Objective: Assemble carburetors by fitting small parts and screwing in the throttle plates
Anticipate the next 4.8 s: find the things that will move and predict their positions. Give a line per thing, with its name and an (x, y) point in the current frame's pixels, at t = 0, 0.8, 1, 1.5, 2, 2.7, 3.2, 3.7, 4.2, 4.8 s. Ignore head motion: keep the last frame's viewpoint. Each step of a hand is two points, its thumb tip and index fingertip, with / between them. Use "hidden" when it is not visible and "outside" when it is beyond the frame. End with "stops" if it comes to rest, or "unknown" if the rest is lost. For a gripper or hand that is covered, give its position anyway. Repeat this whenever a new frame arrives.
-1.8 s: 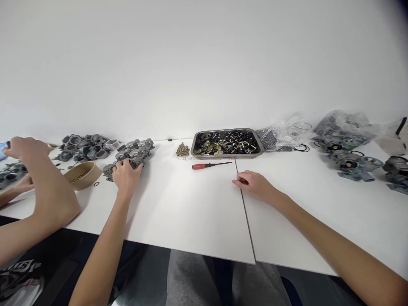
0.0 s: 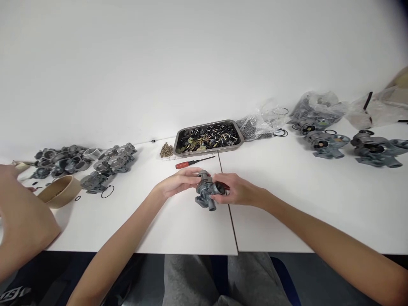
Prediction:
grey metal carburetor body: (209, 190) (211, 199) stops
brass throttle shaft with lever: hidden hidden hidden hidden hidden (197, 128) (169, 149) (166, 157) stops
small black plastic bushing: hidden hidden hidden hidden hidden hidden hidden hidden (186, 141) (169, 160)
left hand: (203, 180)/(208, 175) (188, 167)/(186, 160) (187, 167)/(186, 162) (187, 166)/(186, 165) (187, 166)/(186, 166) (187, 167)/(187, 166) (166, 149)/(166, 151) (164, 151)/(160, 154) (162, 149)/(159, 151) (164, 150)/(160, 151)
right hand: (212, 198)/(219, 190) (208, 202)/(214, 191) (216, 178)/(219, 180) (222, 159)/(223, 161) (200, 139)/(201, 141) (201, 128)/(201, 130) (173, 145)/(174, 146) (190, 141)/(191, 139) (188, 144)/(182, 139) (176, 160)/(169, 156)

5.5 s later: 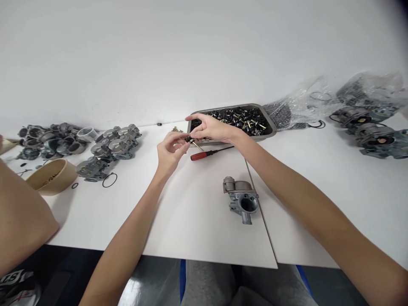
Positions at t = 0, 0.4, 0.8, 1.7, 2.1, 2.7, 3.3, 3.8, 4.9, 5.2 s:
brass throttle shaft with lever: (194, 144) (192, 145) (193, 147) (218, 198) (219, 201) (226, 201) (232, 201) stops
small black plastic bushing: (189, 139) (188, 139) (188, 139) (210, 186) (207, 191) (215, 195) (224, 200) stops
left hand: (191, 144)/(188, 136) (194, 145)/(188, 137) (194, 143)/(190, 148) (216, 188)/(200, 195) (214, 188)/(199, 201) (233, 193)/(222, 213) (225, 204)/(222, 198) (224, 203)/(219, 199) (228, 207)/(222, 201) (229, 208)/(223, 196)
right hand: (191, 138)/(184, 122) (189, 137)/(183, 124) (211, 140)/(210, 142) (229, 169)/(224, 185) (230, 166)/(223, 183) (230, 167)/(225, 182) (228, 169)/(224, 183) stops

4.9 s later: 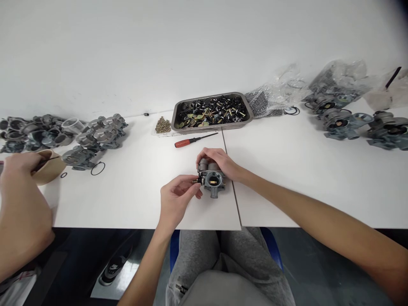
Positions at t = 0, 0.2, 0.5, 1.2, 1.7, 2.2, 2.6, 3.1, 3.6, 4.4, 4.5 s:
red-handled screwdriver: (193, 140) (193, 140) (193, 140) (193, 140) (193, 140) (193, 140) (192, 140) (191, 141) (199, 151) (125, 123) (126, 125)
left hand: (201, 183)/(198, 179) (201, 183)/(199, 175) (199, 182)/(197, 177) (193, 180)/(192, 179) (197, 183)/(199, 180) (187, 189)/(199, 181) (190, 152)/(187, 143) (185, 141)/(184, 141) (199, 159)/(191, 158) (105, 113)/(117, 123) (105, 115)/(116, 123)
right hand: (202, 148)/(198, 164) (201, 149)/(198, 165) (201, 149)/(198, 165) (201, 149)/(198, 165) (202, 150)/(198, 164) (202, 147)/(196, 164) (211, 137)/(202, 151) (209, 140)/(203, 153) (208, 140)/(202, 154) (209, 140)/(206, 155) (209, 140)/(206, 155)

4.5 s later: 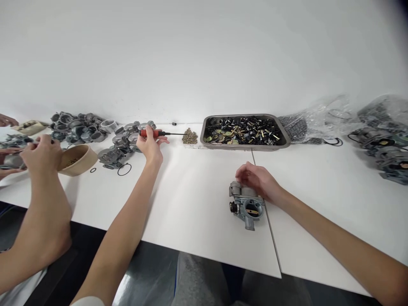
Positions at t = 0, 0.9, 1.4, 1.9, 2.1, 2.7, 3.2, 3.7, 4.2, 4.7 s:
red-handled screwdriver: (163, 133) (161, 134) (175, 134) (212, 154) (212, 154) (211, 153) (211, 153) (214, 155) (213, 155) (206, 150)
tiny brass screw: hidden (181, 140) (201, 142) (240, 173) (240, 173) (240, 170) (240, 170) (242, 168) (243, 166) (240, 163)
left hand: (147, 122)/(152, 130) (154, 124)/(153, 130) (161, 119)/(162, 129) (201, 135)/(200, 147) (202, 136)/(201, 147) (198, 134)/(199, 145) (201, 136)/(200, 146) (208, 142)/(203, 150) (206, 142)/(201, 151) (197, 133)/(194, 144)
right hand: (245, 162)/(238, 176) (244, 164)/(238, 178) (241, 167)/(238, 170) (235, 178)/(236, 168) (235, 177)/(236, 169) (240, 170)/(244, 164) (240, 170)/(244, 164) (241, 169)/(247, 162) (241, 168)/(248, 161) (252, 166)/(243, 162)

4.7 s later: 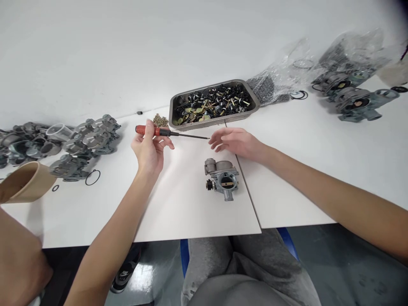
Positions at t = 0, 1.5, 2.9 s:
red-handled screwdriver: (168, 133) (172, 108) (201, 134)
tiny brass screw: (210, 139) (227, 166) (221, 178)
left hand: (150, 116)/(157, 130) (145, 40)/(172, 86) (218, 114)/(206, 123)
right hand: (222, 138)/(214, 137) (231, 198)/(207, 184) (225, 198)/(206, 188)

